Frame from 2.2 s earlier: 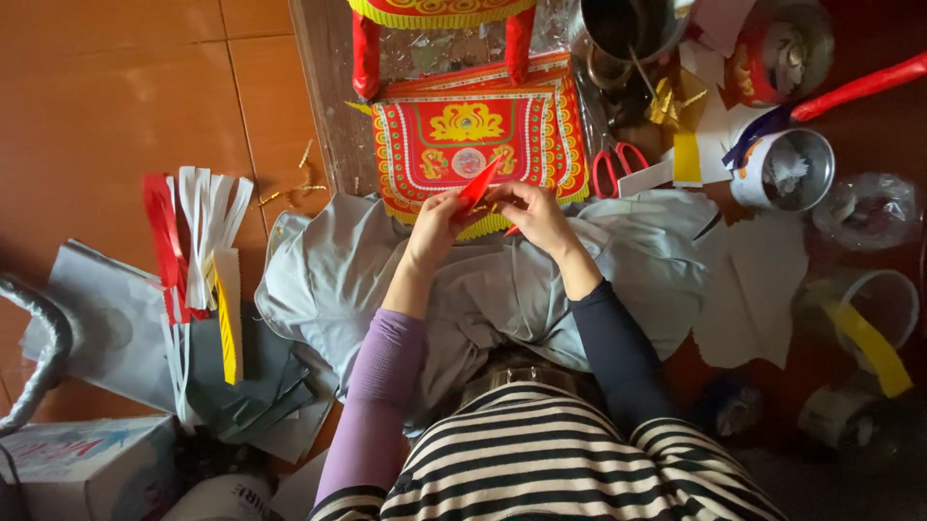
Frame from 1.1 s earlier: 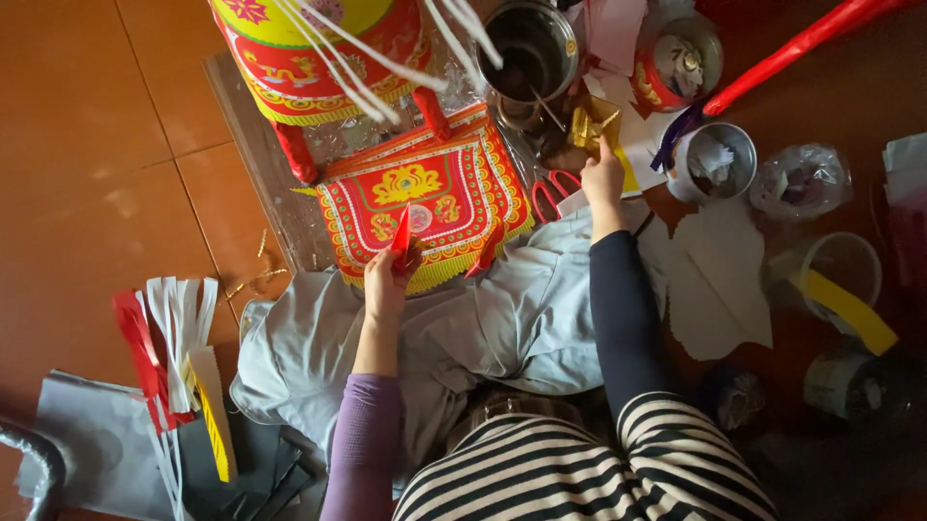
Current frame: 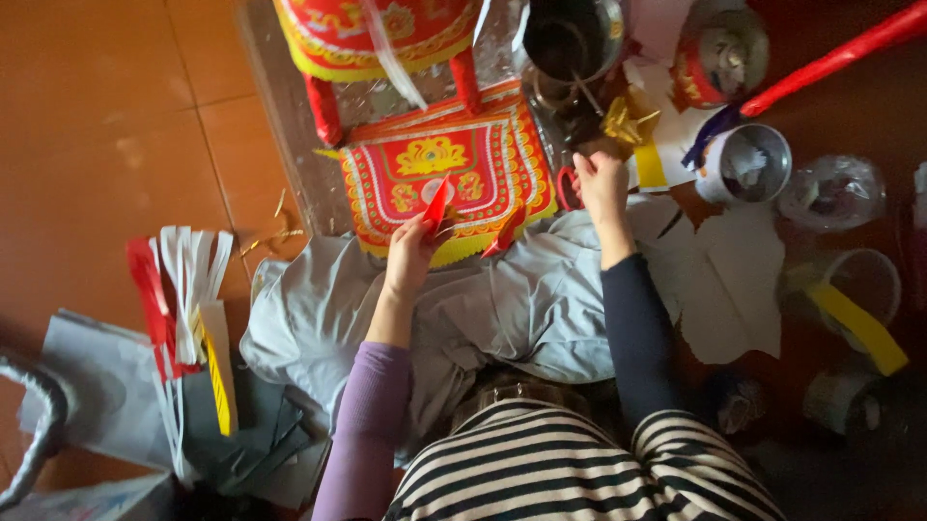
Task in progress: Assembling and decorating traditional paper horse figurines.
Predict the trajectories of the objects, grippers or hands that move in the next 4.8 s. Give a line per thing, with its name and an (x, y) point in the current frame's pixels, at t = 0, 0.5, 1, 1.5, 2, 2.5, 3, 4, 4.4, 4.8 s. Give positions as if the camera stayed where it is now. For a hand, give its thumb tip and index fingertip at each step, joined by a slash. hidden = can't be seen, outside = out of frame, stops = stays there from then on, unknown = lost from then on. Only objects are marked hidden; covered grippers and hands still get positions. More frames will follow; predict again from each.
folded red paper ear: (436, 207) (447, 213) (456, 213) (463, 221) (464, 222) (461, 228) (467, 224) (469, 225) (491, 220) (495, 209)
folded red paper ear: (505, 232) (505, 232) (505, 232) (505, 232) (505, 232) (505, 232) (505, 232) (505, 232) (505, 232) (514, 214)
left hand: (423, 220)/(439, 209) (438, 226)/(448, 216) (462, 229)/(455, 213) (464, 229)/(461, 218) (461, 229)/(459, 220) (463, 233)/(463, 224) (464, 233)/(464, 230) (462, 235)/(467, 236) (481, 257)/(499, 227) (487, 249)/(504, 224)
right hand: (574, 157)/(578, 174) (473, 213)/(475, 207) (475, 218)/(487, 183) (463, 221)/(483, 154) (465, 224)/(484, 151) (475, 219)/(487, 156) (479, 218)/(487, 164) (480, 213)/(491, 166) (501, 202)/(509, 159) (517, 162)/(517, 166)

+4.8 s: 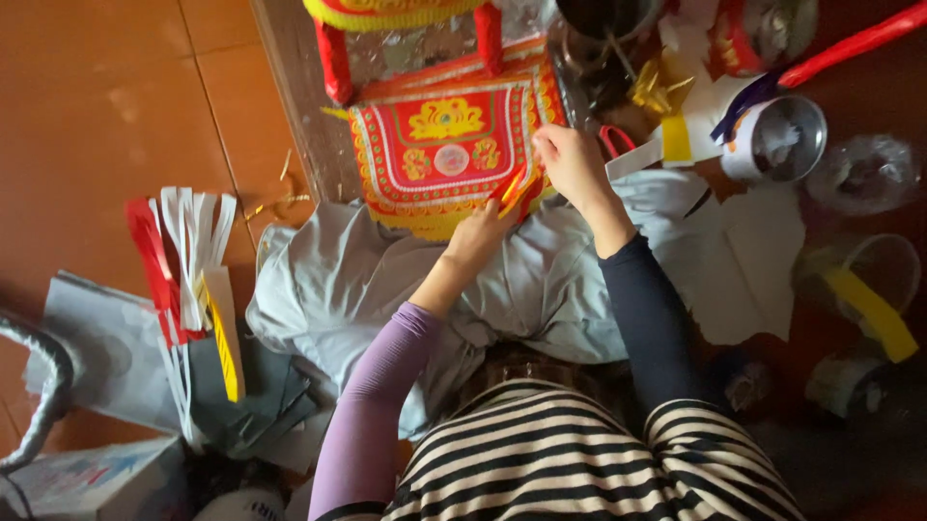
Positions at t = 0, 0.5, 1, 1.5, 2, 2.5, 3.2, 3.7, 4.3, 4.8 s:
folded red paper ear: (508, 188) (486, 203) (473, 173) (407, 165) (397, 165) (392, 165) (394, 162) stops
folded red paper ear: (527, 194) (507, 213) (488, 178) (417, 170) (408, 169) (403, 168) (408, 169) (382, 157) (408, 164) (412, 168)
glue stick applicator: (624, 61) (602, 43) (586, 42) (557, 127) (484, 182) (479, 198) (480, 175) (470, 184) (488, 191) (474, 202)
left hand: (498, 230)/(517, 205) (484, 231)/(485, 226) (486, 216)/(481, 215) (413, 174)/(424, 176) (406, 176)/(418, 175) (400, 176)/(411, 181) (390, 179)/(399, 178) (394, 184)/(406, 178) stops
right hand: (535, 139)/(535, 143) (622, 56)/(611, 42) (612, 104)/(596, 101) (594, 178)/(575, 181) (526, 215)/(518, 199) (522, 223)/(515, 210) (530, 197)/(523, 185) (523, 203)/(519, 195) (532, 212)/(535, 207) (516, 225)/(518, 219)

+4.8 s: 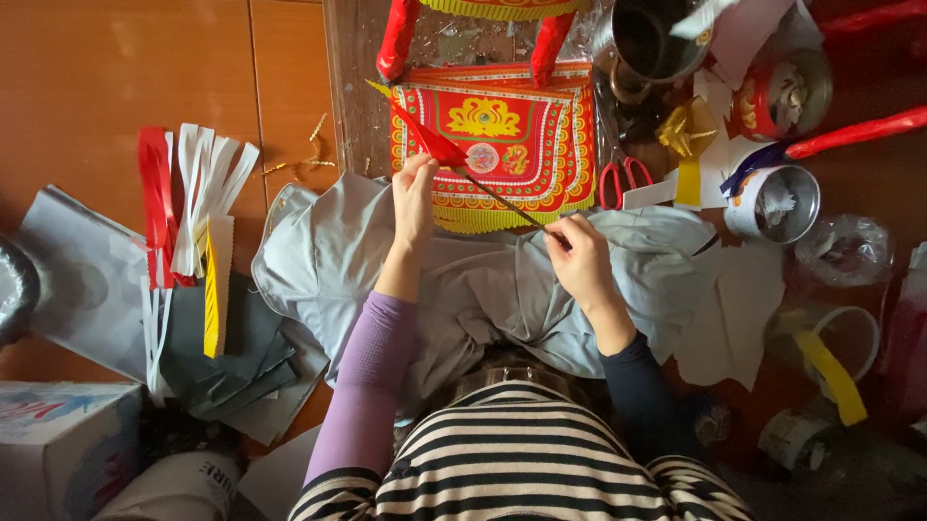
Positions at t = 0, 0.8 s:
folded red paper ear: (449, 155) (444, 177)
glue stick applicator: (507, 203) (584, 147)
left hand: (433, 165)/(441, 162) (429, 180)/(432, 189)
right hand: (546, 234)/(549, 229) (607, 205)/(603, 193)

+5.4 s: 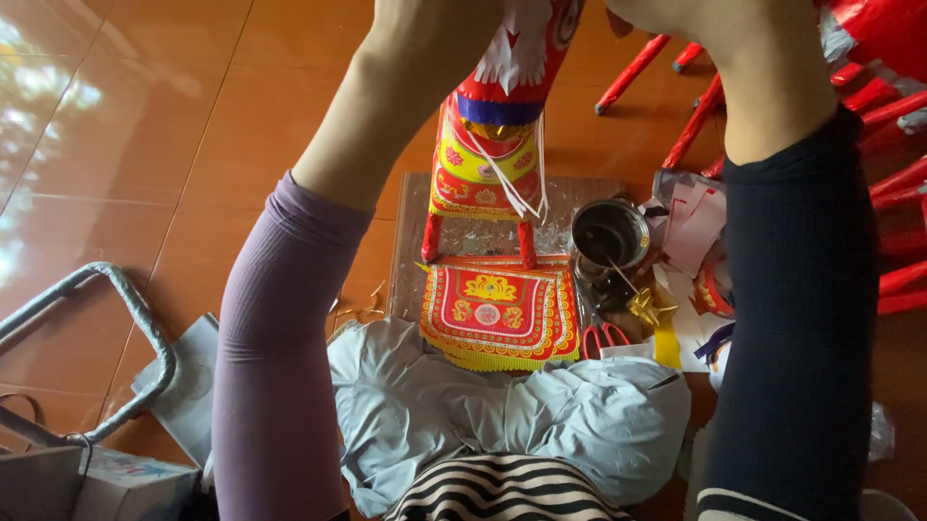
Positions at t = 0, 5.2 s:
right hand: (687, 45)/(683, 68) outside

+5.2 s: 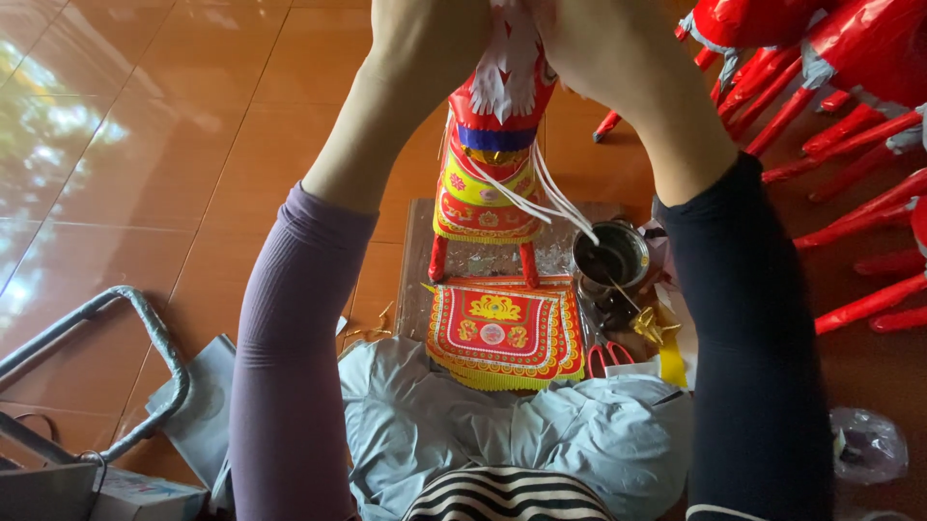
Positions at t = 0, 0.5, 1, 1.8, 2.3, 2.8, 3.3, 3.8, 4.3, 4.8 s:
decorated paper horse: (490, 162) (497, 160) (482, 174) (482, 174) (482, 174) (507, 153) (499, 163) (312, 175) (216, 229) (180, 240)
right hand: outside/(533, 7) outside/(550, 26) outside/(591, 30) (560, 129)/(546, 91) (570, 195)/(569, 187) (522, 263)/(526, 249) (514, 283)/(518, 280) (315, 287)/(313, 278) (188, 293)/(195, 290) (207, 309)/(203, 279)

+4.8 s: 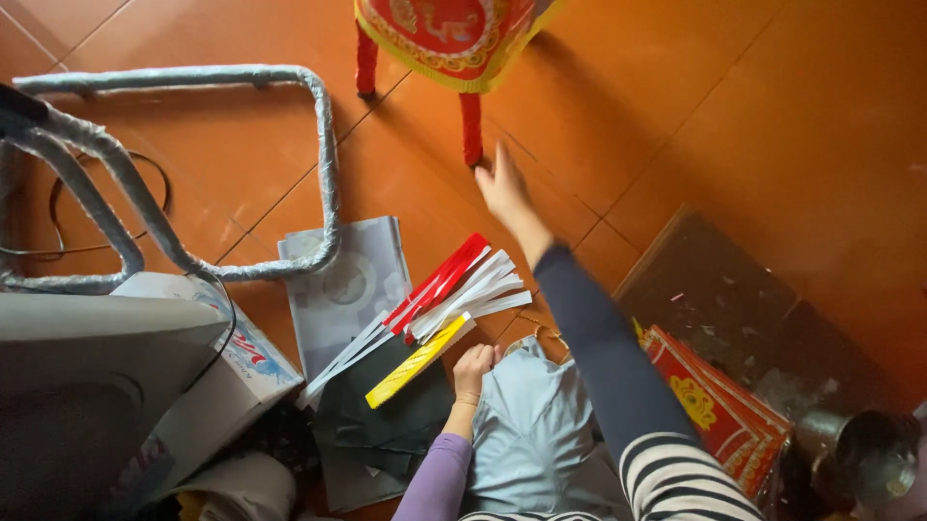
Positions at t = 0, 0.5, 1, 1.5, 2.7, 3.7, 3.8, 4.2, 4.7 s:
left hand: (497, 346)/(490, 360) (505, 357)/(495, 369) (648, 439)/(654, 430) outside/(697, 516) (683, 484)/(711, 444) (724, 387)/(730, 357) (712, 379)/(715, 345) (726, 396)/(731, 348) (720, 391)/(728, 356)
right hand: (477, 168)/(499, 132) outside outside outside outside outside outside (891, 412)/outside outside

